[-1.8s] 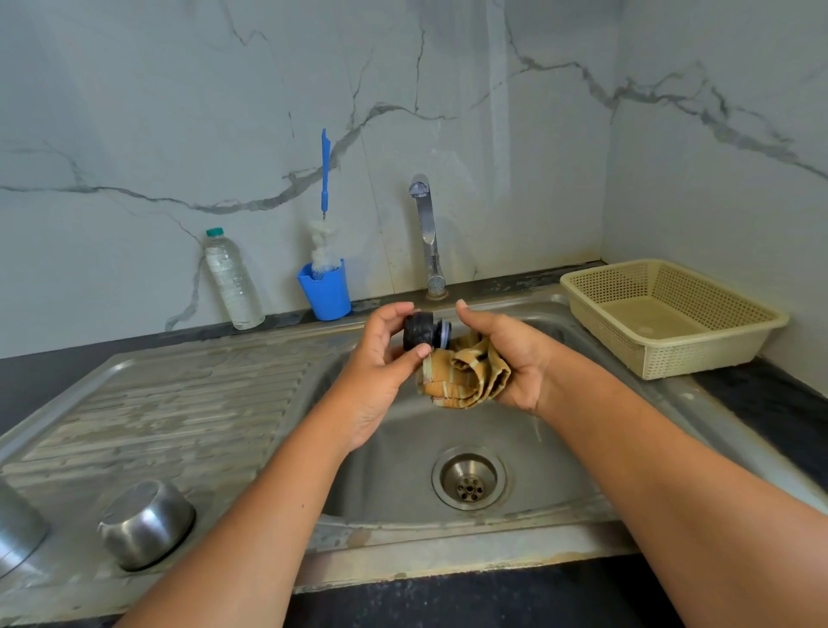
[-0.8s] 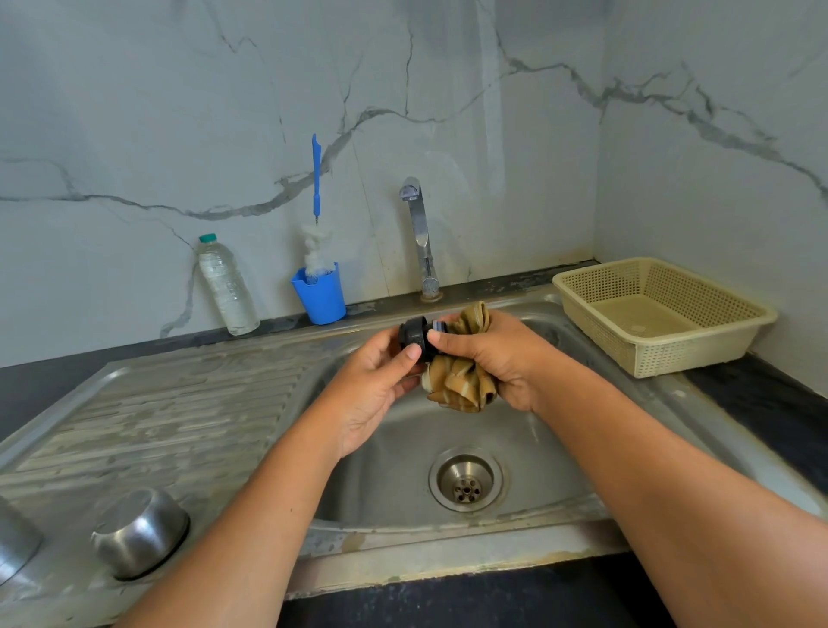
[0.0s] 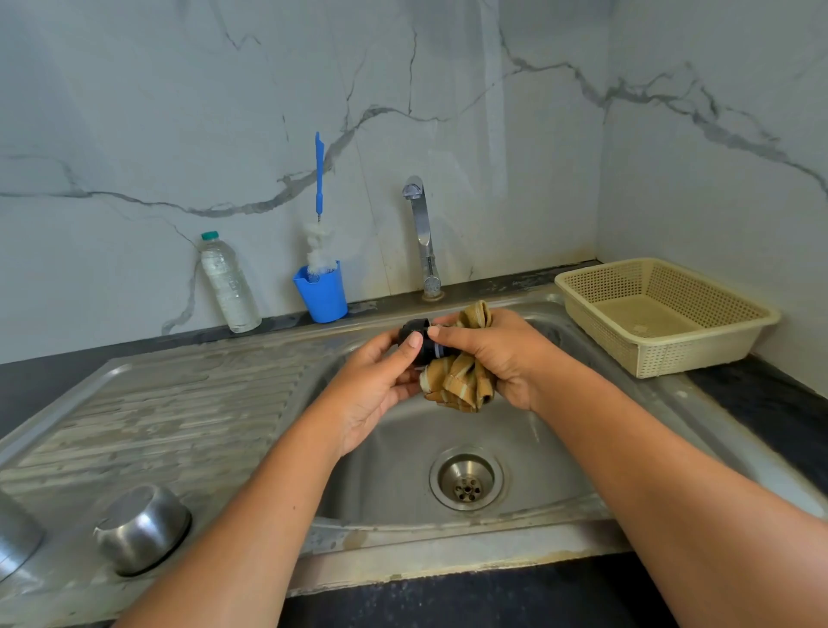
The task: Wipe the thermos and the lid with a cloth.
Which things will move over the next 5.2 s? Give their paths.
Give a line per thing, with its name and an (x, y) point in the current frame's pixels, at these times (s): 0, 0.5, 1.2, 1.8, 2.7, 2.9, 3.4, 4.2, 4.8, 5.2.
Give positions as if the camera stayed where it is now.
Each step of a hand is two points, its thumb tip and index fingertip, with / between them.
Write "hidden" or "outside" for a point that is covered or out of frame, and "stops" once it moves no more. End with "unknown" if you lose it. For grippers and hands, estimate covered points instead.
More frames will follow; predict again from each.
black thermos stopper: (422, 341) (418, 339) (426, 356) (400, 343) (421, 349) (428, 351) (419, 353) (431, 354) (436, 351) (421, 371)
tan striped cloth: (461, 370) (460, 374) (468, 372) (444, 368) (459, 369) (465, 372) (466, 372) (466, 357) (475, 378) (477, 355)
left hand: (420, 339)/(427, 329) (423, 361)/(423, 318) (434, 381)/(429, 337) (401, 328)/(400, 342) (428, 370)/(417, 332) (432, 378)/(425, 331) (422, 375)/(420, 335) (438, 378)/(431, 334) (434, 374)/(438, 328) (415, 388)/(430, 344)
right hand: (428, 334)/(434, 332) (430, 344)/(433, 348) (440, 349)/(454, 346) (426, 342)/(408, 333) (439, 328)/(426, 335) (448, 329)/(435, 335) (466, 338)/(462, 344) (444, 321)/(432, 327) (468, 350)/(455, 362) (476, 334)/(471, 336)

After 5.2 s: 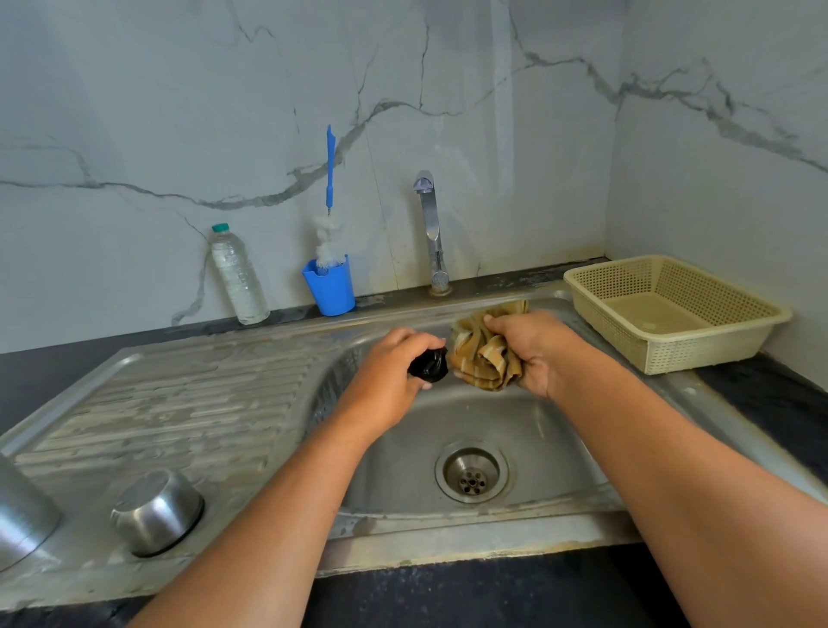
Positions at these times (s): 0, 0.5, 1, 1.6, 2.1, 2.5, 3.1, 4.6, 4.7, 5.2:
black thermos stopper: (430, 364) (411, 338) (409, 340) (263, 342) (21, 440) (60, 471) (81, 488) hidden hidden (97, 501)
tan striped cloth: (485, 350) (473, 349) (466, 357) (365, 377) (158, 437) (133, 455) (164, 451) (247, 422) (276, 410) (449, 340)
steel cup-shaped thermos lid: (157, 511) (157, 511) (157, 511) (157, 511) (157, 511) (157, 511) (157, 511) (161, 511) (174, 489) (403, 328)
left hand: (424, 381)/(439, 338) (429, 348)/(404, 309) (426, 345)/(410, 328) (284, 329)/(275, 317) (50, 417)/(45, 411) (91, 481)/(60, 451) (111, 482)/(81, 459) (177, 523)/(193, 457) (191, 496)/(199, 439) (395, 312)/(391, 317)
right hand: (484, 328)/(480, 330) (452, 331)/(457, 322) (459, 332)/(446, 325) (365, 346)/(344, 339) (138, 417)/(143, 408) (113, 434)/(114, 426) (147, 430)/(153, 417) (237, 395)/(240, 388) (264, 382)/(265, 374) (438, 317)/(414, 300)

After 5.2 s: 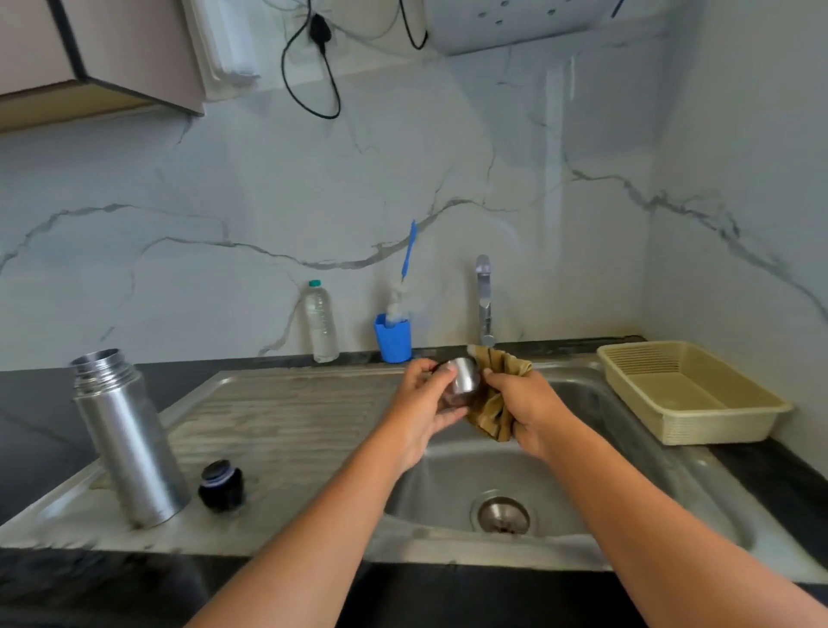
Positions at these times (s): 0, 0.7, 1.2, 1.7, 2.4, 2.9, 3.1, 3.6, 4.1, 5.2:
tan striped cloth: (495, 394) (500, 383) (526, 401) (536, 405) (536, 395) (540, 396) (536, 409) (534, 416) (504, 407) (482, 432)
steel cup-shaped thermos lid: (461, 381) (484, 383) (511, 376) (503, 384) (526, 375) (521, 383) (520, 380) (505, 386) (477, 376) (479, 390)
left hand: (455, 367)/(451, 371) (472, 362)/(491, 362) (494, 366)/(509, 366) (495, 406)/(509, 408) (510, 385)/(525, 380) (513, 399)/(519, 402) (501, 383)/(508, 361) (519, 405)/(496, 364) (485, 353)/(481, 365) (473, 361)/(480, 380)
right hand: (488, 375)/(469, 360) (491, 362)/(481, 344) (536, 353)/(496, 373) (540, 368)/(522, 383) (553, 358)/(513, 368) (551, 357)/(515, 369) (539, 362)/(507, 377) (533, 363)/(506, 388) (494, 359)/(466, 380) (480, 394)/(470, 399)

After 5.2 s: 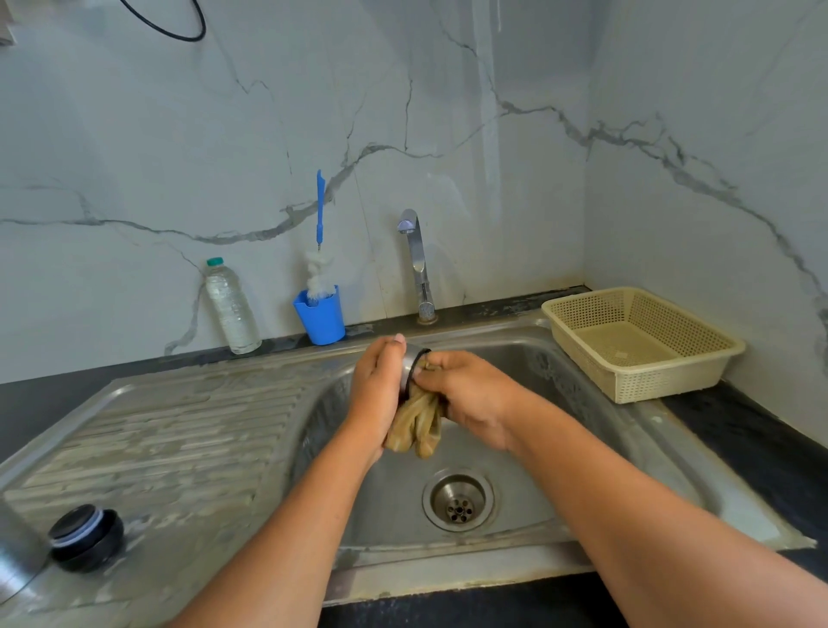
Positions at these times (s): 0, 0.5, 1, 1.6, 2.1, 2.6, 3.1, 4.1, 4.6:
tan striped cloth: (418, 420) (421, 413) (442, 406) (430, 353) (421, 420) (457, 358) (428, 363) (458, 362) (469, 386)
steel cup-shaped thermos lid: (409, 372) (414, 367) (414, 369) (408, 375) (414, 372) (413, 368) (403, 373) (429, 347) (449, 329)
left hand: (402, 336)/(412, 359) (403, 337)/(418, 372) (411, 339)/(422, 345) (396, 346)/(412, 381) (401, 343)/(411, 363) (411, 337)/(426, 345) (392, 343)/(411, 381) (417, 358)/(435, 359) (427, 346)/(434, 321)
right hand: (412, 375)/(400, 383) (425, 379)/(409, 391) (434, 372)/(410, 372) (441, 394)/(404, 400) (415, 384)/(403, 390) (446, 342)/(432, 348) (444, 361)/(418, 348) (435, 338)/(436, 333) (472, 328)/(425, 358)

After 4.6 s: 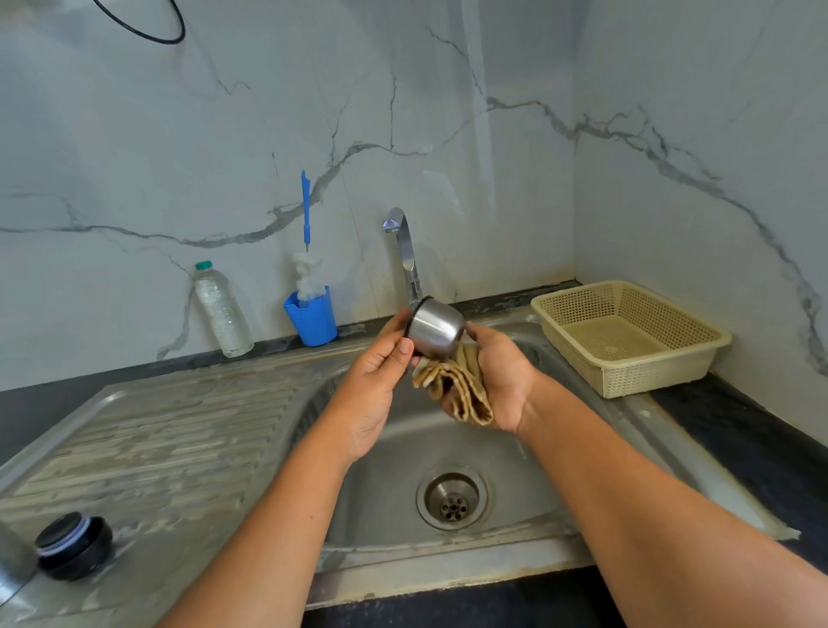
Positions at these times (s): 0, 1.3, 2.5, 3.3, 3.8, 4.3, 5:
tan striped cloth: (457, 385) (459, 367) (499, 398) (470, 383) stops
steel cup-shaped thermos lid: (435, 328) (402, 354) (480, 446) (425, 320) (420, 318) (425, 332) (408, 324)
left hand: (412, 345)/(420, 320) (381, 338)/(400, 344) (484, 474)/(482, 433) (423, 338)/(427, 289) (425, 343)/(416, 311) (438, 355)/(420, 327) (400, 348)/(413, 311)
right hand: (459, 326)/(412, 357) (479, 336)/(456, 340) (503, 373)/(501, 376) (476, 347)/(467, 359) (474, 348)/(467, 358) (474, 349)/(469, 356) (466, 352)/(463, 359)

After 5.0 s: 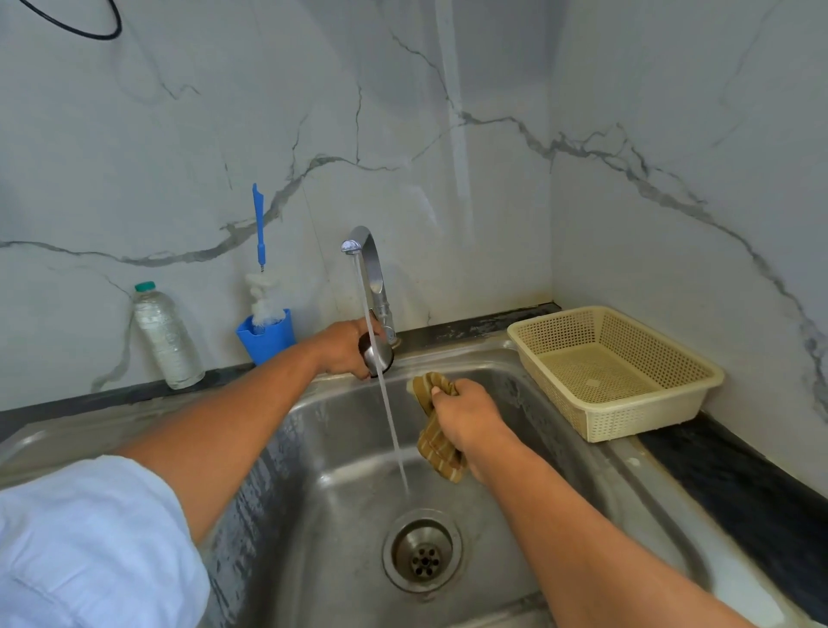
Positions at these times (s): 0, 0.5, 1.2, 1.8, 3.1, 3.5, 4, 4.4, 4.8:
tan striped cloth: (437, 427) (442, 429) (428, 426) (404, 421) (429, 437) (423, 432) (412, 425) (440, 445) (442, 435)
steel cup-shaped thermos lid: (375, 352) (387, 371) (364, 422) (366, 437) (408, 407) (385, 413) (391, 415) (417, 405) (400, 420)
left hand: (366, 380)/(381, 337) (394, 397)/(387, 367) (373, 398)/(353, 397) (346, 411)/(361, 418) (386, 422)/(401, 403) (390, 446)/(411, 452) (396, 431)/(417, 422) (393, 419)/(408, 397) (375, 441)/(407, 422)
right hand: (437, 387)/(434, 394) (441, 387)/(440, 395) (430, 393)/(429, 401) (404, 389)/(389, 380) (406, 394)/(381, 423) (407, 395)/(404, 420) (398, 374)/(366, 400) (417, 390)/(390, 429) (407, 381)/(413, 409)

